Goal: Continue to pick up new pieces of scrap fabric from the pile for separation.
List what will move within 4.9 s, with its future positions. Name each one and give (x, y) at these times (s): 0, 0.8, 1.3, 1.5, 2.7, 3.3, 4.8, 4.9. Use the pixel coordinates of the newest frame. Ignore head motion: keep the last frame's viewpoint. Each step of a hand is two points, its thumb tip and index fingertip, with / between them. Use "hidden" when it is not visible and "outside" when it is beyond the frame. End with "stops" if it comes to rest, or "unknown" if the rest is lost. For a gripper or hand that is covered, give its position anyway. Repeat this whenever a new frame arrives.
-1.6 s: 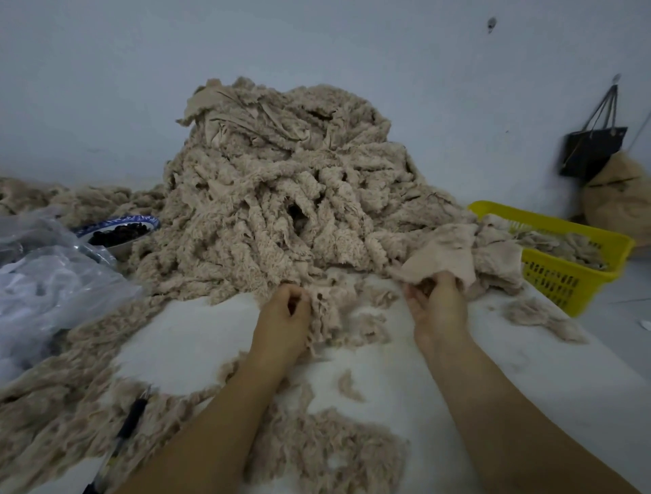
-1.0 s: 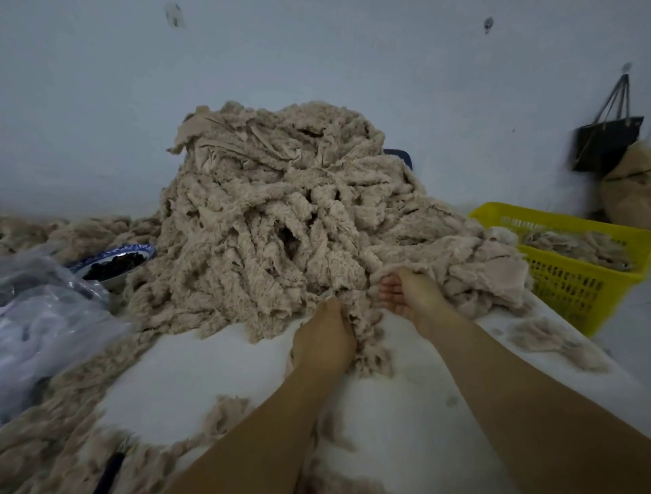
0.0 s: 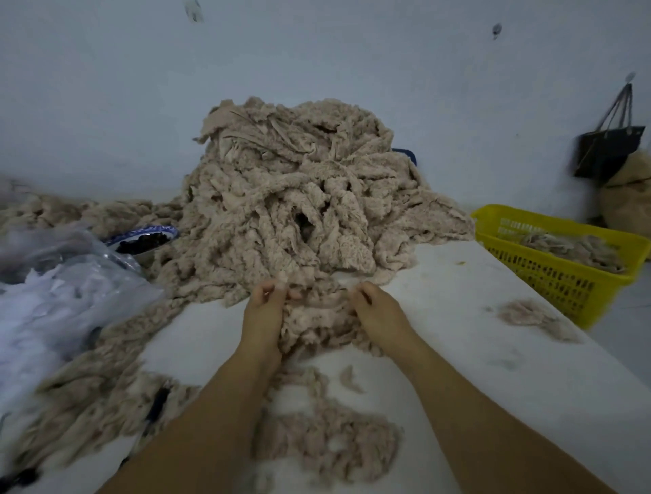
beige plush fabric piece: (319, 318) (334, 321) (318, 323) (330, 324) (307, 309) (319, 309) (298, 324) (283, 318)
left hand: (280, 281)/(286, 288) (328, 323)/(321, 318) (261, 287)/(268, 293) (242, 282)/(258, 293) (280, 292)/(270, 307) (304, 284)/(304, 279) (279, 286)/(291, 283) (268, 284)/(274, 273)
right hand: (347, 286)/(348, 301) (347, 294)/(348, 305) (363, 269)/(352, 285) (379, 262)/(356, 274) (355, 272)/(344, 276) (358, 267)/(353, 284) (325, 293)/(341, 317) (345, 288)/(361, 308)

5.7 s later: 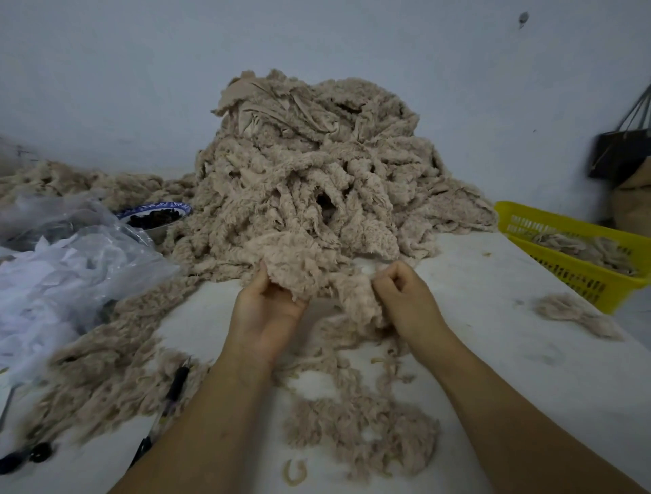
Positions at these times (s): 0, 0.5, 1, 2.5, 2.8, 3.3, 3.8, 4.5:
beige plush fabric piece: (315, 277) (332, 307) (378, 304) (263, 282) (298, 282) (483, 229) (516, 247) (516, 247)
left hand: (270, 258)/(289, 249) (261, 260)/(265, 277) (339, 291)/(334, 298) (261, 270)/(265, 261) (293, 260)/(296, 252) (323, 279)/(338, 266) (362, 239)/(376, 237) (346, 263)/(349, 251)
right hand: (372, 274)/(382, 289) (409, 265)/(418, 279) (425, 251)/(430, 278) (351, 305)/(370, 311) (353, 275)/(349, 313) (458, 244)/(426, 250) (410, 263)/(388, 272) (390, 268)/(365, 278)

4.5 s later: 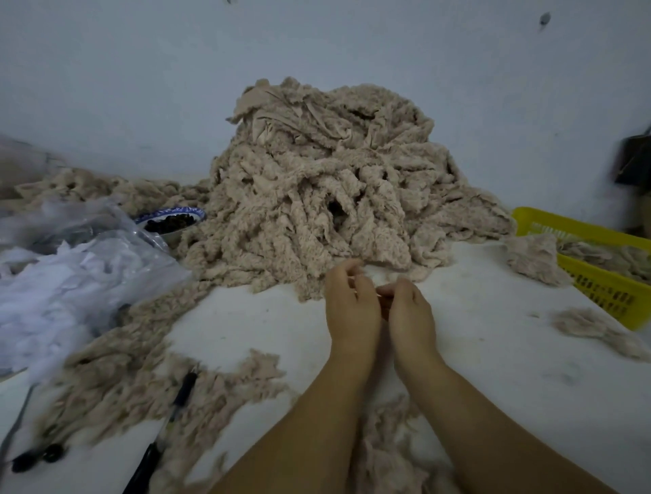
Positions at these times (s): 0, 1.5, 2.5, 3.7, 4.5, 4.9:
beige plush fabric strip: (364, 277) (337, 331) (361, 313) (373, 305) (369, 310) (375, 292)
left hand: (355, 273)/(359, 260) (303, 271)/(324, 275) (316, 274)/(327, 279) (384, 331)/(401, 348) (387, 306)/(396, 332) (344, 269)/(368, 302)
right hand: (401, 278)/(374, 287) (320, 322)/(348, 342) (357, 296)/(360, 312) (363, 296)/(372, 303) (367, 274)/(351, 304) (385, 276)/(372, 286)

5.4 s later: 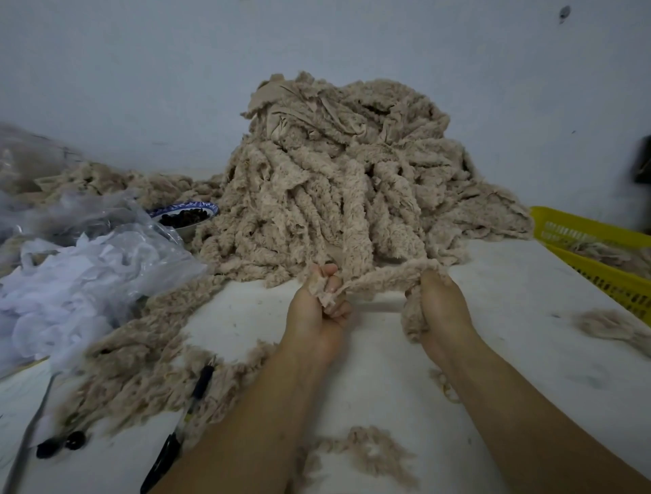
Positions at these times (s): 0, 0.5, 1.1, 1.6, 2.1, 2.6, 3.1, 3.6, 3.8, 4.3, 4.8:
beige plush fabric strip: (387, 280) (403, 291) (562, 268) stops
long beige plush fabric strip: (355, 229) (355, 229) (358, 236) (405, 256) (362, 298) (381, 289) (375, 304) (353, 293) (350, 273) (351, 285) (370, 292)
left hand: (320, 265)/(336, 273) (346, 259)/(371, 317) (363, 252)/(357, 257) (442, 359)/(413, 372) (323, 263)/(333, 265) (321, 264)/(339, 265) (345, 270)/(357, 279) (305, 261)/(323, 258) (267, 266)/(277, 258) (254, 265)/(270, 284) (385, 288)/(382, 290)
right hand: (420, 277)/(420, 289) (417, 268)/(400, 266) (429, 257)/(403, 269) (401, 266)/(389, 279) (370, 292)/(368, 332) (412, 256)/(387, 279) (384, 263)/(376, 286) (350, 307)/(348, 301) (407, 278)/(400, 283) (431, 278)/(425, 270) (387, 285)/(377, 274)

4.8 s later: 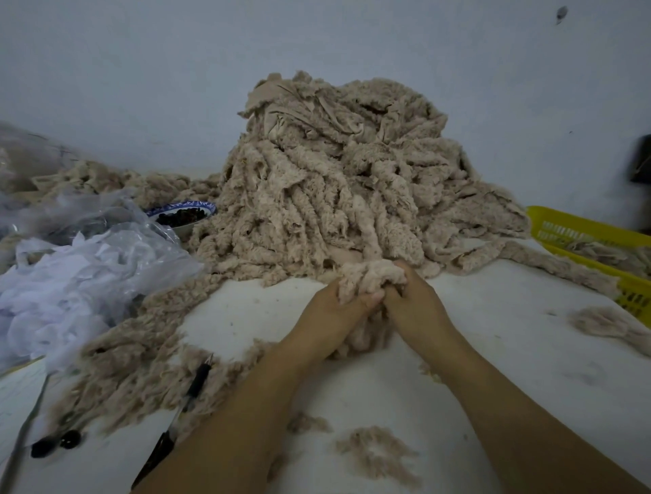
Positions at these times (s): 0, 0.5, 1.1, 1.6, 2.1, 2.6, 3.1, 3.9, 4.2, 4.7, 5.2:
long beige plush fabric strip: (366, 290) (356, 280) (355, 290) (358, 295) (349, 300) (402, 312) (374, 311) (371, 330) (360, 333) (396, 289) (374, 272)
beige plush fabric scrap: hidden hidden hidden hidden hidden (274, 281) (264, 303) stops
left hand: (382, 286)/(379, 288) (321, 252)/(323, 261) (349, 277)/(352, 267) (291, 252)/(330, 254) (342, 265)/(365, 269) (274, 268)/(269, 257) (312, 240)/(355, 256) (363, 267)/(370, 284) (293, 254)/(307, 258) (385, 283)/(386, 310) (317, 261)/(334, 258)
right hand: (384, 283)/(374, 273) (414, 281)/(412, 283) (376, 263)/(354, 273) (393, 272)/(392, 277) (345, 308)/(358, 318) (411, 267)/(406, 284) (377, 256)/(367, 258) (359, 280)/(353, 295) (350, 287)/(355, 303) (435, 237)/(408, 233) (462, 256)/(447, 253)

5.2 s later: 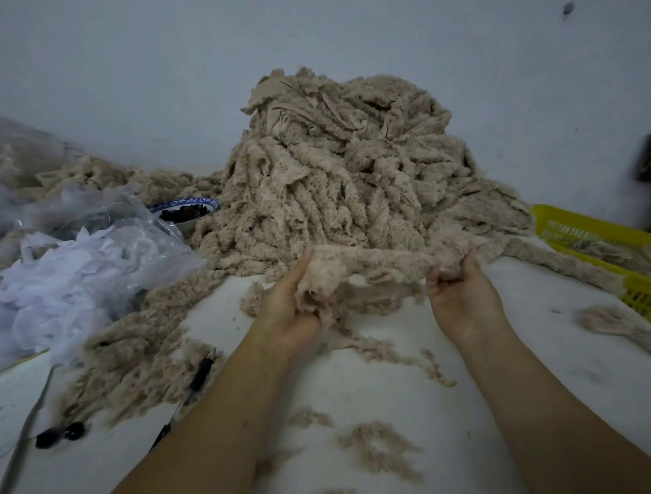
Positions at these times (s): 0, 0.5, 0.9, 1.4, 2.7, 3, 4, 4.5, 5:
long beige plush fabric strip: (376, 267) (370, 288) (393, 279) (490, 220) (554, 258) stops
beige plush fabric scrap: (262, 299) (262, 299) (262, 299) (306, 297) (360, 283) (359, 299) (362, 310) (353, 310) (351, 311)
left hand: (319, 256)/(337, 254) (354, 276)/(358, 268) (353, 242)/(364, 260) (370, 277)/(374, 306) (318, 254)/(333, 266) (304, 258)/(314, 261) (360, 267)/(353, 293) (343, 273)/(329, 272) (333, 270)/(329, 274)
right hand: (465, 252)/(450, 250) (375, 265)/(368, 268) (403, 259)/(393, 252) (490, 240)/(453, 236) (408, 246)/(397, 279) (433, 235)/(424, 280) (366, 263)/(350, 264) (359, 272)/(366, 292) (351, 281)/(363, 299)

